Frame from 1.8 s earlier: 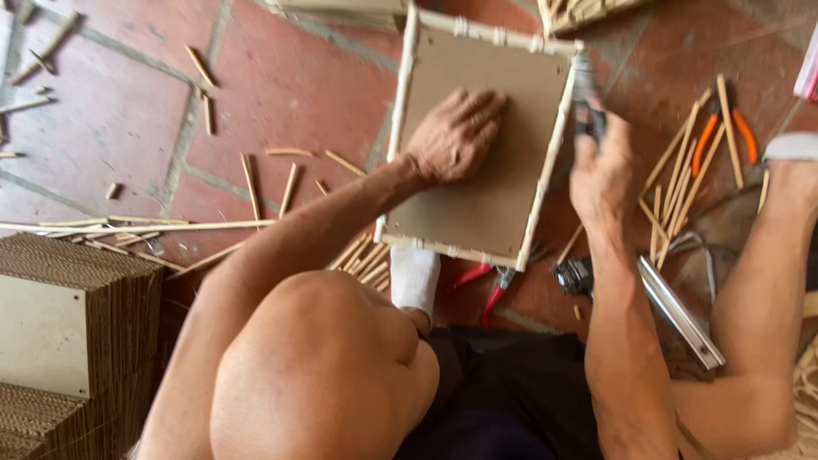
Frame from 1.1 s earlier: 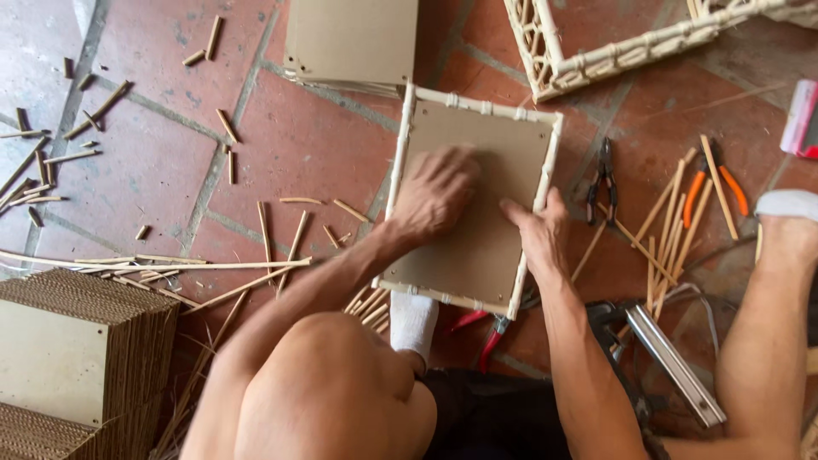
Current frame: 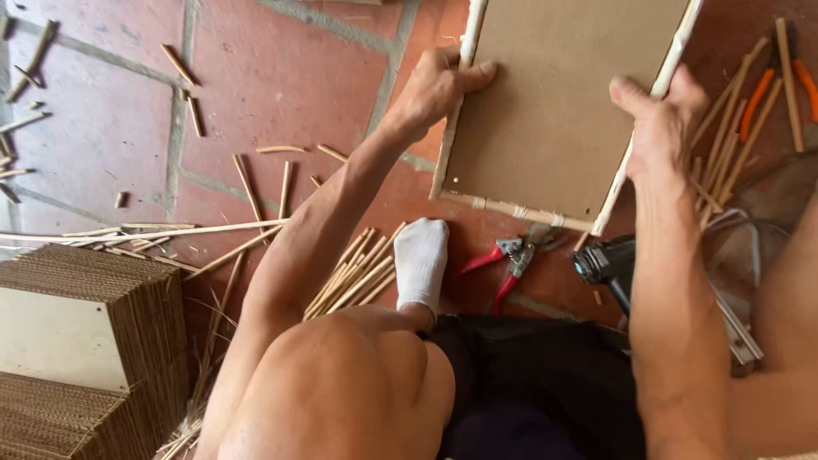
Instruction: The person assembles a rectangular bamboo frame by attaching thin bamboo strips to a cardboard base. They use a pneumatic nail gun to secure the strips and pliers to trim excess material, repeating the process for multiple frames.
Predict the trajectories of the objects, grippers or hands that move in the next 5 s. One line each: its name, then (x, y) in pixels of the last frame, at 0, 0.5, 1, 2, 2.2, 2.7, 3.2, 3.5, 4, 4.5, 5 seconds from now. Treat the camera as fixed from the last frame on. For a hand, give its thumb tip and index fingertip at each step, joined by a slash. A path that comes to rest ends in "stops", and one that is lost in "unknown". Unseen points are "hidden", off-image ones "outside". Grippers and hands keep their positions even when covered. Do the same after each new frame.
bamboo frame with cardboard base: (562, 89) (507, 140) (510, 127) (508, 111) (513, 113) (511, 114) (512, 106) stops
pneumatic nail gun: (626, 271) (626, 271) (626, 271) (626, 271) (626, 271) (626, 271) (626, 271) (626, 271) (626, 271) (638, 283) (664, 283)
thin bamboo strip: (582, 240) (582, 240) (582, 240) (582, 240) (582, 240) (582, 240) (608, 204) (676, 188) outside outside outside
left hand: (494, 61)/(491, 65) (436, 91)/(435, 93) (421, 110)/(406, 94) outside (501, 15)/outside (498, 17)/outside (497, 52)/(519, 9) (642, 160)/(657, 114) outside outside outside
right hand: (620, 84)/(634, 65) (552, 101)/(575, 91) (545, 58)/(567, 38) outside (553, 18)/(571, 0) outside (600, 176)/(610, 178) (672, 169)/(680, 166) (703, 163)/(724, 130) (587, 308)/(630, 272) (641, 297)/(668, 292)

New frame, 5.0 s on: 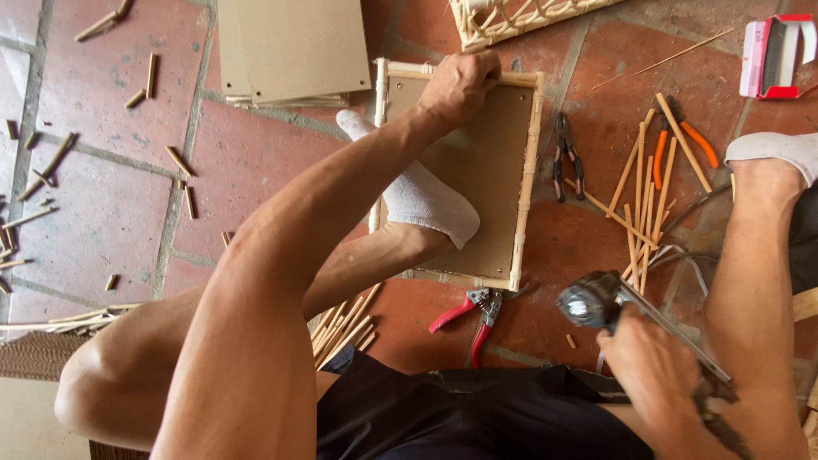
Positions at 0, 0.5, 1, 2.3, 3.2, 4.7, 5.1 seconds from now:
bamboo frame with cardboard base: (455, 172) (455, 172) (455, 172) (455, 172) (455, 172) (455, 172) (434, 161)
pneumatic nail gun: (620, 317) (572, 159) (553, 154) (523, 153) (462, 137) (565, 323) (551, 331)
thin bamboo strip: (473, 75) (479, 78) (473, 79) (469, 80) (467, 79) (455, 75) (434, 69)
left hand: (491, 74)/(491, 74) (490, 84)/(498, 82) (496, 80)/(499, 83) (446, 77)/(467, 80) (400, 71)/(400, 59) (493, 192)/(504, 171) (479, 240)/(484, 215)
right hand: (607, 335)/(631, 328) (560, 181)/(588, 165) (554, 176)/(568, 154) (524, 167)/(546, 163) (494, 152)/(487, 133) (575, 340)/(581, 310) (540, 340)/(543, 314)

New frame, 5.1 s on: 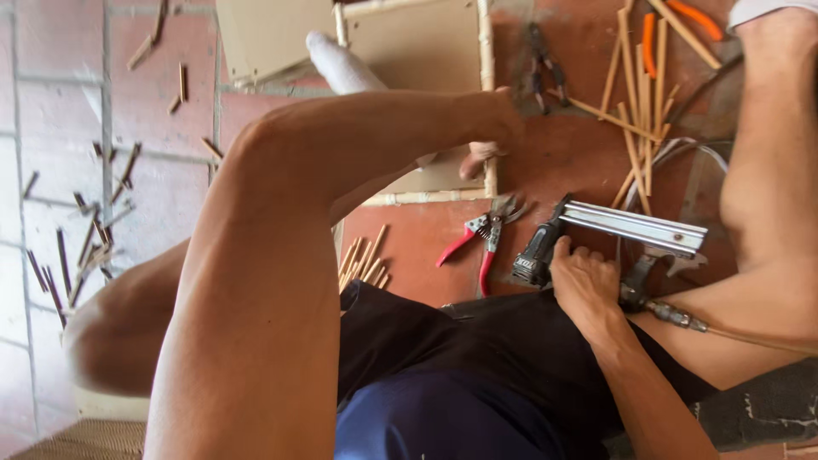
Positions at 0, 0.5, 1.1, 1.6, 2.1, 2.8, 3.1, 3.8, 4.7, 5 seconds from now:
bamboo frame with cardboard base: (417, 92) (404, 100) (422, 127) (422, 142) (431, 132) stops
black-handled pliers: (544, 68) (544, 68) (544, 68) (544, 68) (548, 51) (532, 63) (524, 138) stops
pneumatic nail gun: (578, 253) (573, 252) (577, 254) (582, 263) (582, 263) (582, 263) (582, 263) (582, 263) (582, 263) (589, 266)
thin bamboo strip: hidden hidden hidden hidden hidden hidden hidden (472, 40) (443, 40) (442, 45)
left hand: (483, 169)/(486, 145) (432, 36)/(388, 20) (355, 76)/(358, 95) (369, 84)/(354, 106) (391, 62)/(380, 61) (385, 53)/(378, 56) (383, 66)/(375, 62) (418, 55)/outside (435, 52)/(445, 37) (432, 59)/(437, 45)
right hand: (569, 267)/(570, 239) (546, 261)/(548, 240) (554, 273)/(552, 245) (635, 171)/(648, 176) (541, 73)/(562, 65) (548, 112)/(562, 84) (532, 152)/(549, 145) (532, 45)/(520, 43) (568, 57)/(572, 44) (571, 296)/(565, 251)

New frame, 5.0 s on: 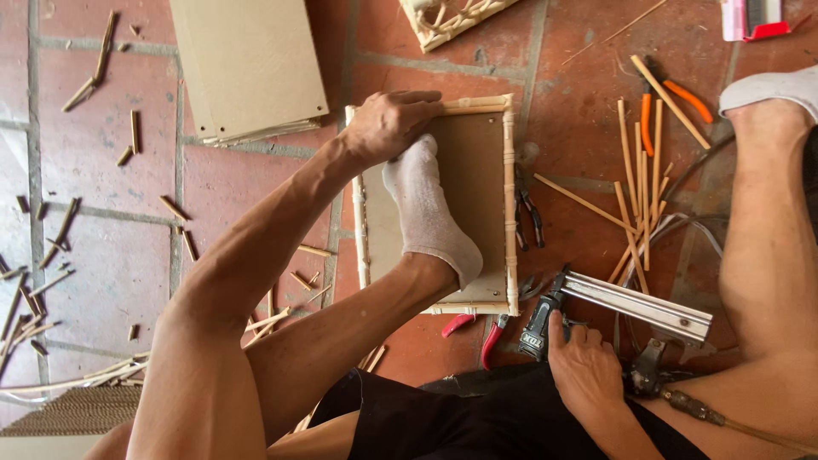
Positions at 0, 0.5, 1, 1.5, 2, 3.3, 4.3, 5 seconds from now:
pneumatic nail gun: (585, 327) (601, 310) (540, 169) (545, 178) (543, 188) (521, 187) (486, 175) (463, 167)
left hand: (431, 122)/(437, 108) (433, 117)/(441, 105) (450, 128)/(465, 101) (456, 119)/(472, 101) (453, 114)/(489, 109) (435, 121)/(475, 112) (397, 117)/(414, 108) (387, 89)/(393, 91)
right hand: (566, 353)/(559, 307) (603, 329)/(618, 312) (541, 182)/(555, 164) (541, 192)/(557, 164) (557, 206)/(555, 172) (539, 200)/(539, 171) (512, 191)/(512, 182) (491, 186)/(485, 160)

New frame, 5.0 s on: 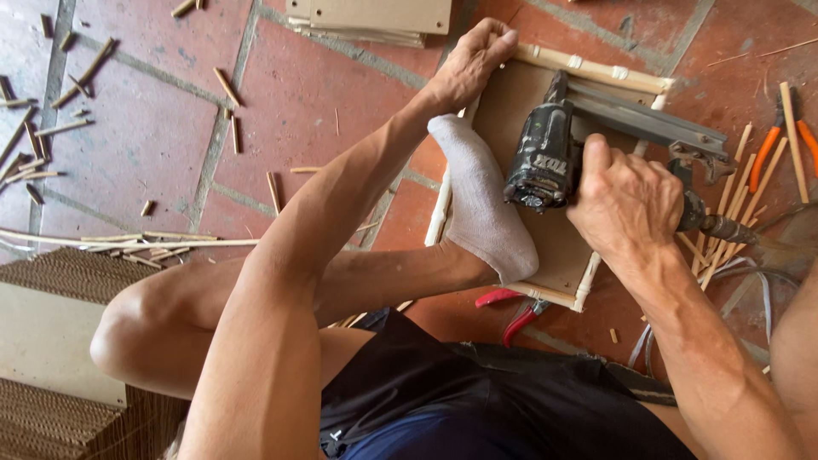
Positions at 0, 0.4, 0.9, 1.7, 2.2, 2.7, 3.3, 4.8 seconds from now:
pneumatic nail gun: (578, 153) (567, 153) (553, 151) (650, 228) (639, 236) (673, 213) (598, 221) (582, 228)
left hand: (513, 37)/(511, 39) (514, 35)/(509, 45) (514, 38)/(513, 48) (522, 37)/(515, 43) (501, 26)/(509, 31) (508, 30)/(508, 18) (549, 239)/(554, 245) (533, 300)/(545, 250)
right hand: (592, 182)/(601, 154) (580, 178)/(589, 152) (563, 175)/(575, 154) (663, 270)/(680, 225) (642, 268)/(661, 226) (653, 258)/(678, 223) (587, 297)/(625, 237) unknown

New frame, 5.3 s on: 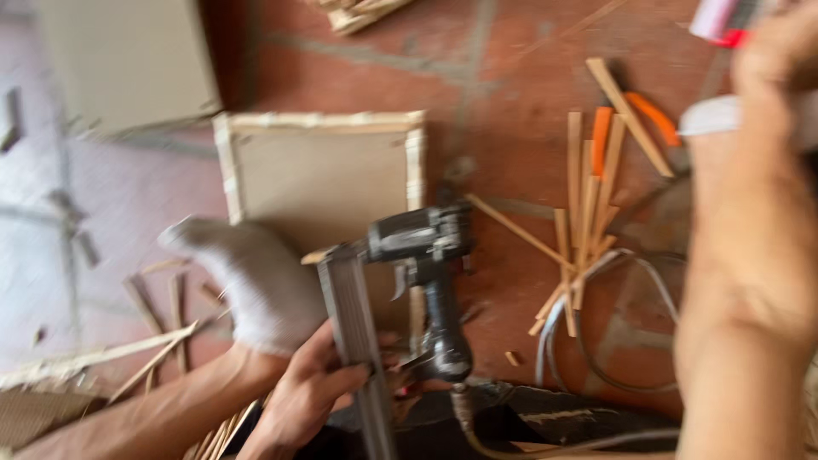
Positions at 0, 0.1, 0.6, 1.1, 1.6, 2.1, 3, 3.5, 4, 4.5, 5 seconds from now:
pneumatic nail gun: (403, 284) (395, 292) (397, 290) (411, 267) (429, 260) (438, 266) (438, 260) (385, 313) (369, 297) (423, 308) (490, 296)
silver strip of nails: hidden hidden hidden hidden (396, 295) (388, 286) (384, 269) hidden hidden hidden hidden
left hand: (360, 376)/(377, 326) (358, 380)/(376, 331) (356, 373)/(368, 326) (369, 357)/(382, 303) (406, 350)/(410, 289) (399, 354)/(404, 291) (392, 301)/(412, 302) (351, 309)/(374, 305) (309, 310)/(368, 295) (402, 384)/(407, 343) (303, 190)/(303, 174)
right hand: (769, 1)/outside (768, 6)/(768, 6) outside (728, 21)/(741, 14) (407, 307)/(402, 280) (391, 303)/(390, 273) (397, 392)/(391, 362) outside outside/(382, 421) (477, 343)/(488, 322) (470, 342)/(471, 277)

